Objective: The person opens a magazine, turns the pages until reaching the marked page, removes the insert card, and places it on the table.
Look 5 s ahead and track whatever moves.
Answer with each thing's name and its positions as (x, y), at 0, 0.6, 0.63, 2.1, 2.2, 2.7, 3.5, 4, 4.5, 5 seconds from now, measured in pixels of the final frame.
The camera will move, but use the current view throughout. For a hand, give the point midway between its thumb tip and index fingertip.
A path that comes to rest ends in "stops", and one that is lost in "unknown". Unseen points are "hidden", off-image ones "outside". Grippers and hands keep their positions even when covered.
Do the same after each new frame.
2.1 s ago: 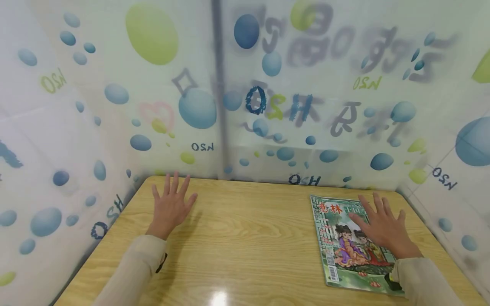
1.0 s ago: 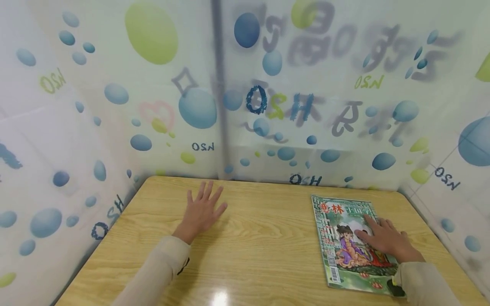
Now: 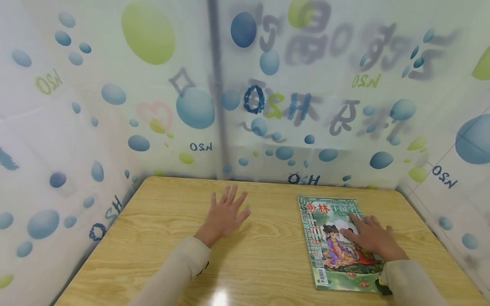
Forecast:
illustrated magazine with green cover: (341, 242) (328, 243) (327, 243) (304, 241) (302, 241) (290, 239) stops
left hand: (244, 202) (261, 209) (261, 209) (274, 231) (271, 230) (258, 229) (257, 231) (282, 267) stops
right hand: (343, 222) (330, 222) (330, 222) (308, 222) (306, 222) (300, 229) (307, 257) (307, 257) unknown

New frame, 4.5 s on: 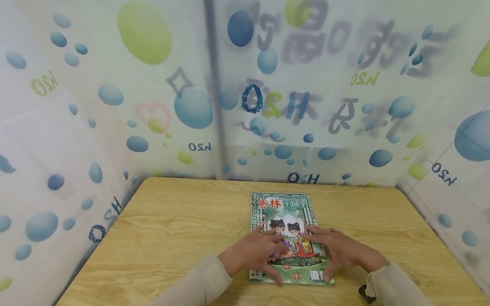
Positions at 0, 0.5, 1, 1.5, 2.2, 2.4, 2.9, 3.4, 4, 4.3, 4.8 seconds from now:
illustrated magazine with green cover: (286, 236) (287, 237) (287, 237) (286, 237) (287, 238) (287, 238) (286, 237) (286, 237) (286, 238) (282, 237) (271, 234)

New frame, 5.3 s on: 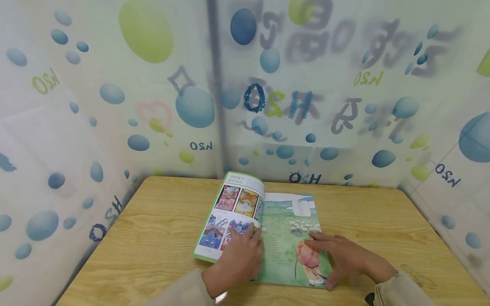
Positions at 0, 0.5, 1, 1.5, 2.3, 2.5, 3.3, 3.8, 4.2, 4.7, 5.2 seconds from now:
left hand: (256, 251) (253, 251) (256, 252) (266, 261) (263, 256) (264, 253) (268, 238) (270, 246) (265, 253) stops
right hand: (309, 263) (308, 263) (307, 263) (306, 257) (313, 238) (321, 233) (309, 261) stops

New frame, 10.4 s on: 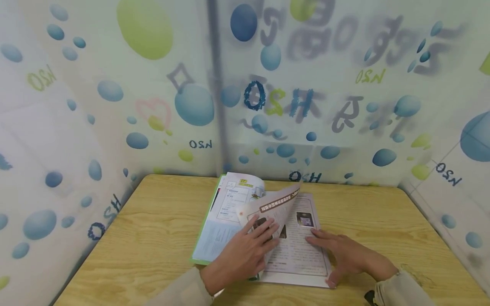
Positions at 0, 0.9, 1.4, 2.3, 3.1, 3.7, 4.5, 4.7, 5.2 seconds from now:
left hand: (269, 249) (262, 254) (260, 251) (257, 248) (262, 257) (262, 257) (272, 253) (279, 260) (272, 261)

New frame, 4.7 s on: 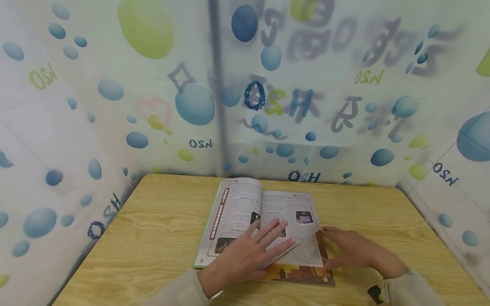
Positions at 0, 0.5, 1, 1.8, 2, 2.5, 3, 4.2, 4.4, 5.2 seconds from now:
left hand: (279, 259) (271, 259) (262, 258) (258, 246) (258, 246) (255, 247) (260, 252) (260, 246) (267, 236) (267, 244)
right hand: (316, 249) (310, 261) (312, 262) (311, 262) (311, 262) (308, 259) (306, 252) (313, 228) (316, 228) (310, 262)

